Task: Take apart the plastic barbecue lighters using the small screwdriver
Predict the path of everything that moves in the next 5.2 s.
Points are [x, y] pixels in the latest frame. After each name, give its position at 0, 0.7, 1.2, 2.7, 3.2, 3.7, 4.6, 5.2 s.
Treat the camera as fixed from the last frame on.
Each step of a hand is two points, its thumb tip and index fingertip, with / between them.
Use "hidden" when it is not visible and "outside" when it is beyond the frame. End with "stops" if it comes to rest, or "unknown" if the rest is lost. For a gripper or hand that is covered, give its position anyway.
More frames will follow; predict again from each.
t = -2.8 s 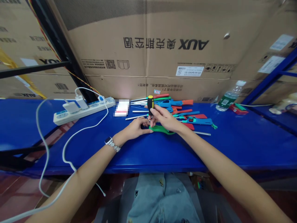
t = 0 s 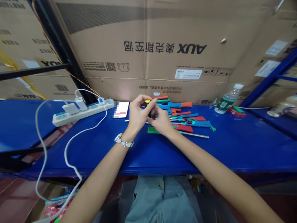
black and yellow screwdriver: [148, 108] [154, 108] [151, 110] [154, 109] [150, 108] [148, 111] [160, 127] [166, 129]
green barbecue lighter: [160, 131] [160, 131] [160, 131] [163, 133] [162, 132] [160, 133] [153, 129] [155, 114]
left hand: [158, 99]/[154, 101] [157, 101]/[156, 100] [160, 100]/[156, 100] [153, 133]/[151, 130] [153, 133]/[150, 130] [153, 133]/[151, 129] [154, 132]/[152, 128] [147, 117]/[147, 113]
right hand: [142, 116]/[152, 117] [147, 115]/[152, 114] [144, 115]/[152, 117] [147, 116]/[150, 117] [147, 116]/[146, 117] [143, 118]/[150, 119] [157, 134]/[166, 136] [163, 125]/[167, 124]

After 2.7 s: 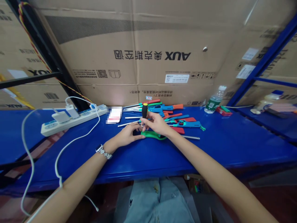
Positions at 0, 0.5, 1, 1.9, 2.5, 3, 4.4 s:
black and yellow screwdriver: [145, 113] [141, 113] [139, 115] [151, 130] [157, 132] stops
green barbecue lighter: [155, 136] [153, 135] [152, 136] [145, 132] [146, 119] [150, 111] [144, 113]
left hand: [146, 137]/[144, 134] [146, 137]/[143, 134] [146, 137]/[144, 132] [146, 135]/[145, 132] [139, 122]/[139, 117] [143, 112]/[144, 110] [154, 122]/[156, 112]
right hand: [138, 121]/[142, 121] [138, 120]/[138, 121] [134, 123]/[141, 123] [148, 137]/[157, 139] [155, 128]/[159, 127] [164, 111]/[163, 112] [159, 115]/[157, 114]

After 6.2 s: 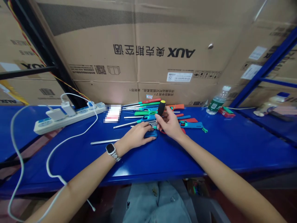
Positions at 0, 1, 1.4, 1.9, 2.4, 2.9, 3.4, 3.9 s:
black and yellow screwdriver: [161, 110] [159, 115] [158, 114] [157, 113] [157, 114] [158, 116] [156, 115] [155, 114]
left hand: [155, 139]/[154, 132] [155, 141]/[154, 133] [155, 141]/[154, 134] [155, 141]/[154, 134] [156, 141]/[154, 134] [164, 107]/[168, 107] [161, 106]/[167, 104] [161, 106]/[162, 107]
right hand: [155, 116]/[159, 113] [153, 123]/[156, 118] [151, 120]/[158, 118] [152, 121]/[154, 120] [151, 121]/[155, 122] [153, 123]/[152, 126] [149, 123]/[154, 124] [149, 123]/[157, 124]

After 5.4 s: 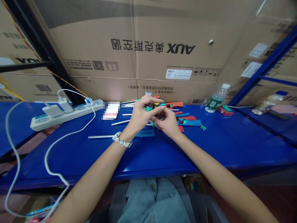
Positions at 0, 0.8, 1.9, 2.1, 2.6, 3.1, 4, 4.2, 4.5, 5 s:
black and yellow screwdriver: [155, 110] [154, 110] [155, 112] [156, 111] [156, 113] [155, 111] [156, 111] [156, 110] [157, 109] [168, 105]
left hand: [163, 107]/[163, 102] [159, 105]/[165, 100] [162, 107]/[163, 102] [159, 103]/[164, 99] [160, 104]/[160, 103] [160, 105]/[157, 102] [163, 106]/[157, 104] [158, 105]/[161, 104] [155, 103]/[154, 102] [155, 131]/[152, 129]
right hand: [147, 117]/[155, 117] [148, 118]/[152, 121] [147, 120]/[152, 117] [150, 119]/[154, 120] [149, 120]/[154, 121] [149, 119]/[152, 120] [148, 117]/[153, 117] [150, 118]/[151, 120] [149, 120]/[153, 121] [161, 111]/[161, 114]

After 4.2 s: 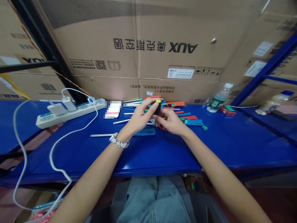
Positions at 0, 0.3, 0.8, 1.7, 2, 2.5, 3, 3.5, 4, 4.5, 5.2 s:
black and yellow screwdriver: [157, 109] [158, 108] [173, 104] [164, 109] [163, 109] [169, 106] [164, 109] [163, 109] [153, 107] [159, 106] [155, 109]
left hand: [160, 104]/[162, 103] [157, 102]/[155, 102] [156, 130]/[154, 129] [154, 129]/[154, 131] [155, 128]/[154, 130] [156, 130]/[153, 132] [156, 136]/[155, 132] [157, 136]/[155, 131] [155, 133]/[154, 128] [159, 106]/[161, 102] [160, 107]/[156, 103]
right hand: [151, 117]/[152, 119] [150, 119]/[154, 120] [162, 110]/[162, 113] [156, 116]/[160, 119] [156, 116]/[160, 119] [159, 113]/[160, 113] [156, 117]/[158, 117] [155, 119]/[157, 117] [147, 114]/[157, 115] [151, 116]/[152, 117] [147, 122]/[153, 123]

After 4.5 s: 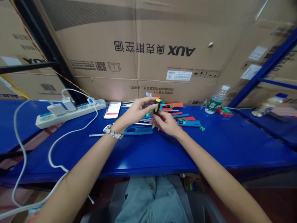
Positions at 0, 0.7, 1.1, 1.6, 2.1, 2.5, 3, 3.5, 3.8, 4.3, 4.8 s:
black and yellow screwdriver: [157, 108] [153, 110] [152, 111] [153, 110] [167, 101] [167, 101] [153, 124] [153, 130] [143, 132] stops
blue barbecue lighter: [139, 131] [139, 131] [139, 131] [139, 131] [145, 131] [144, 132] [143, 130] [143, 129] [142, 121] [143, 87] [139, 101]
left hand: [157, 107]/[159, 104] [158, 108]/[155, 104] [156, 106]/[160, 101] [154, 106]/[153, 103] [154, 127]/[151, 126] [153, 127]/[154, 124] [150, 133]/[147, 128] [145, 132]/[144, 127] [145, 124]/[143, 121] [149, 79]/[153, 87] [135, 98]/[133, 98]
right hand: [150, 117]/[150, 118] [146, 123]/[152, 123] [147, 122]/[150, 125] [148, 122]/[152, 123] [157, 112]/[157, 115] [157, 113]/[159, 116] [160, 130]/[162, 135] [157, 132]/[157, 132] [153, 129]/[152, 126] [138, 110]/[138, 111] [146, 106]/[147, 111]

